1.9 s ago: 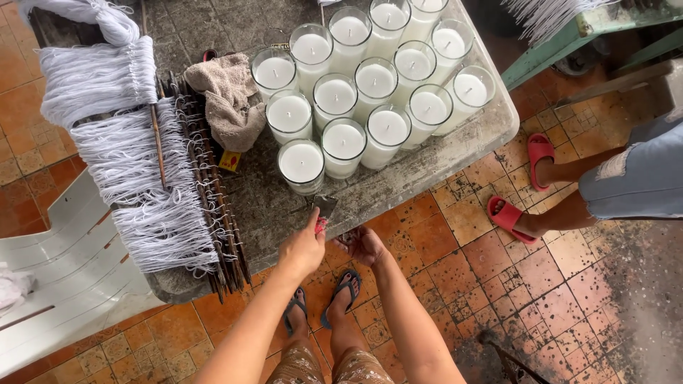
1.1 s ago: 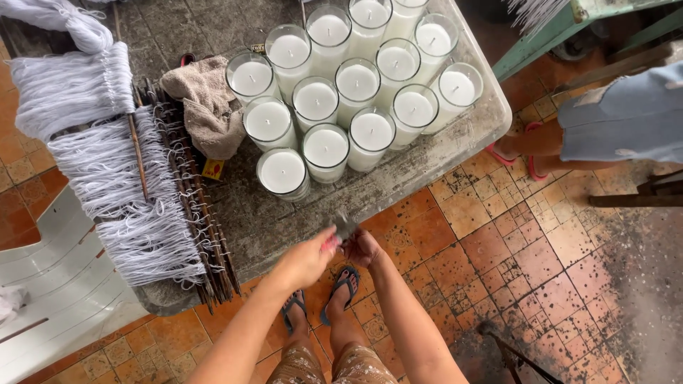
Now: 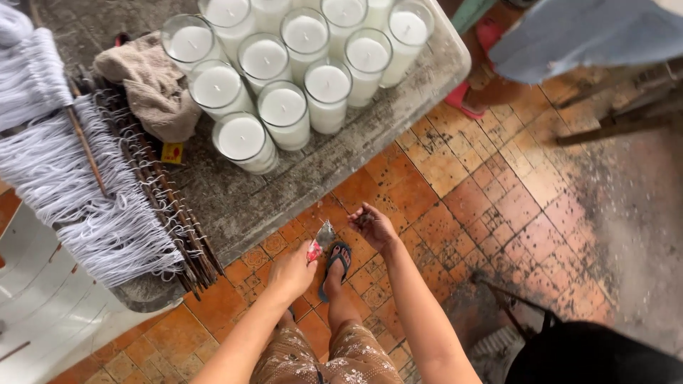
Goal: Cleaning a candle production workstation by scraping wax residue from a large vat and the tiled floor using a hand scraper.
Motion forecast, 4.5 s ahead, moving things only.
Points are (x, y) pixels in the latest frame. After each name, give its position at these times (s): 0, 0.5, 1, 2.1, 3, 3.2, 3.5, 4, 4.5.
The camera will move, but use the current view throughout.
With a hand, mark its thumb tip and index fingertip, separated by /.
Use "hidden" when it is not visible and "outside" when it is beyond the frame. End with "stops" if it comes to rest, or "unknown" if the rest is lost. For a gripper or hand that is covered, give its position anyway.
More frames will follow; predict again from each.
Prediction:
metal scraper with red handle: (320, 243) (288, 340) (308, 331) (314, 216) (321, 209) (330, 224) (337, 209) (342, 202) (334, 203)
clump of white wax and wick scraps: (363, 220) hidden hidden (351, 216) (369, 223) (371, 223) (373, 224) (375, 225) (376, 230)
left hand: (317, 265)/(312, 246) (283, 356)/(281, 338) (304, 349)/(301, 321) (313, 225)/(313, 219) (322, 218)/(322, 212) (330, 232)/(330, 225) (339, 215)/(339, 209) (343, 213)/(341, 206) (329, 208)/(327, 208)
right hand: (362, 204)/(354, 211) (298, 311)/(297, 301) (318, 304)/(316, 296) (358, 209)/(353, 209) (375, 216)/(371, 215) (377, 217)/(374, 215) (379, 219)/(376, 216) (381, 220)/(378, 219) (381, 224)/(378, 222)

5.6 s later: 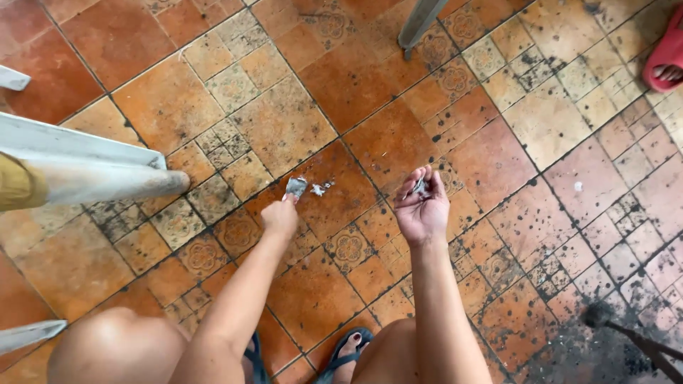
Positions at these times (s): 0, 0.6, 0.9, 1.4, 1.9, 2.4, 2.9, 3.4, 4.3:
metal scraper with red handle: (293, 192) (296, 213) (310, 161) (314, 195) (292, 291) (304, 209) (310, 166) (329, 163) (345, 172)
clump of white wax and wick scraps: (420, 187) (410, 189) (414, 192) (411, 193) (410, 183) (410, 188) (422, 198) (451, 206) (427, 200)
left hand: (292, 209)/(289, 210) (293, 222)/(292, 220) (307, 181)/(309, 178) (310, 205)/(311, 199) (288, 313)/(294, 293) (304, 224)/(309, 218) (307, 173)/(305, 170) (329, 176)/(322, 168) (336, 182)/(338, 183)
right hand: (432, 177)/(427, 171) (425, 177)/(418, 170) (426, 179)/(418, 173) (423, 176)/(415, 171) (418, 169)/(416, 164) (421, 173)/(415, 166) (435, 182)/(427, 188) (465, 192)/(457, 199) (441, 182)/(434, 187)

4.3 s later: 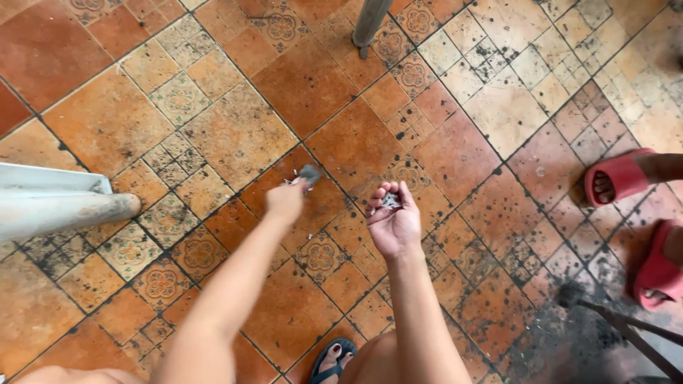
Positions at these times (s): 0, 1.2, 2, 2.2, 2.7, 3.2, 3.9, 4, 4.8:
metal scraper with red handle: (307, 177) (277, 205) (286, 208) (292, 218) (261, 226) (245, 248) (247, 261) (221, 247) (220, 237)
clump of white wax and wick scraps: (391, 201) (380, 195) (381, 195) (380, 197) (376, 195) (294, 176) stops
left hand: (298, 189)/(301, 190) (277, 236)/(274, 213) (290, 233)/(291, 212) (296, 241)/(298, 221) (264, 242)/(269, 226) (248, 267)/(247, 247) (242, 278)/(228, 257) (222, 269)/(208, 253) (223, 259)/(223, 247)
right hand: (401, 182)/(394, 189) (389, 178)/(381, 181) (390, 178)/(382, 179) (388, 177)/(381, 179) (385, 181)/(378, 185) (318, 196)/(313, 201) (324, 182)/(339, 166) (309, 189)/(321, 167) (330, 200)/(348, 186)

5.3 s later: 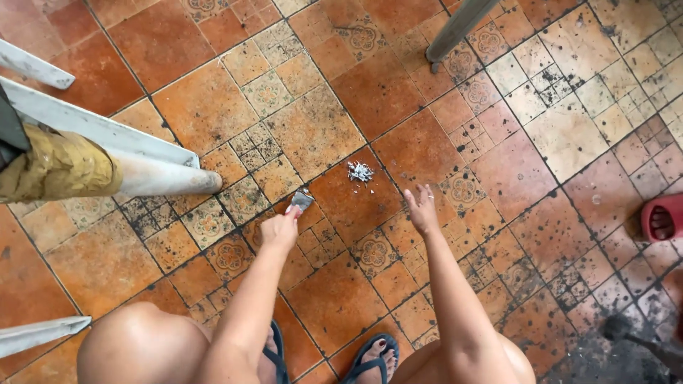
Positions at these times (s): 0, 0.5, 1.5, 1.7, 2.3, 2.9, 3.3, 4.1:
metal scraper with red handle: (299, 205) (330, 191) (394, 195) (409, 183) (402, 183) (393, 170) (357, 158) (371, 189)
left hand: (292, 222)/(296, 215) (321, 208)/(323, 194) (388, 213)/(392, 202) (408, 199)/(407, 188) (402, 198)/(399, 190) (395, 186)/(390, 185) (357, 173)/(354, 161) (363, 200)/(359, 195)
right hand: (403, 191)/(415, 186) (391, 205)/(397, 202) (420, 207)/(413, 189) (456, 224)/(453, 210) (460, 246)/(459, 236) (449, 237)/(447, 225) (397, 165)/(413, 144) (386, 200)/(385, 177)

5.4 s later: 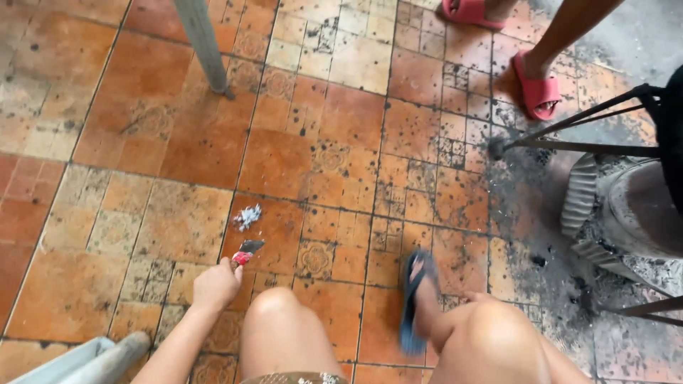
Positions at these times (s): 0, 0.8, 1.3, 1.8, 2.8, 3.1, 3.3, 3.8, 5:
metal scraper with red handle: (246, 253) (414, 111) (412, 91) (413, 77) (379, 114) (318, 144) (251, 199) (247, 223) (259, 226)
left hand: (243, 264)/(230, 268) (413, 124)/(412, 114) (415, 99)/(411, 99) (416, 89)/(413, 91) (382, 134)/(378, 119) (321, 168)/(316, 152) (265, 221)/(255, 207) (264, 243)/(256, 232) (276, 243)/(254, 241)
right hand: (463, 288)/(461, 284) (448, 117)/(446, 114) (438, 94)/(437, 90) (429, 88)/(428, 82) (398, 89)/(393, 88) (316, 139)/(311, 138) (267, 166)/(265, 168) (285, 171)/(283, 165) (305, 185)/(298, 183)

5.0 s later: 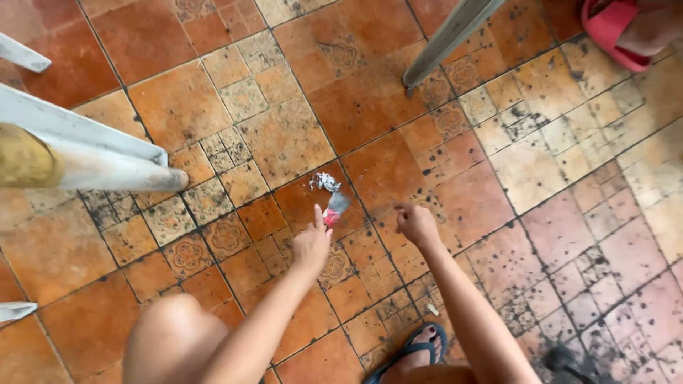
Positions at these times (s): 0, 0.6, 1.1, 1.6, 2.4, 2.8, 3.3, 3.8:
metal scraper with red handle: (334, 210) outside hidden hidden hidden hidden hidden hidden
right hand: (399, 222)/(395, 213) (289, 332)/(287, 317) unknown

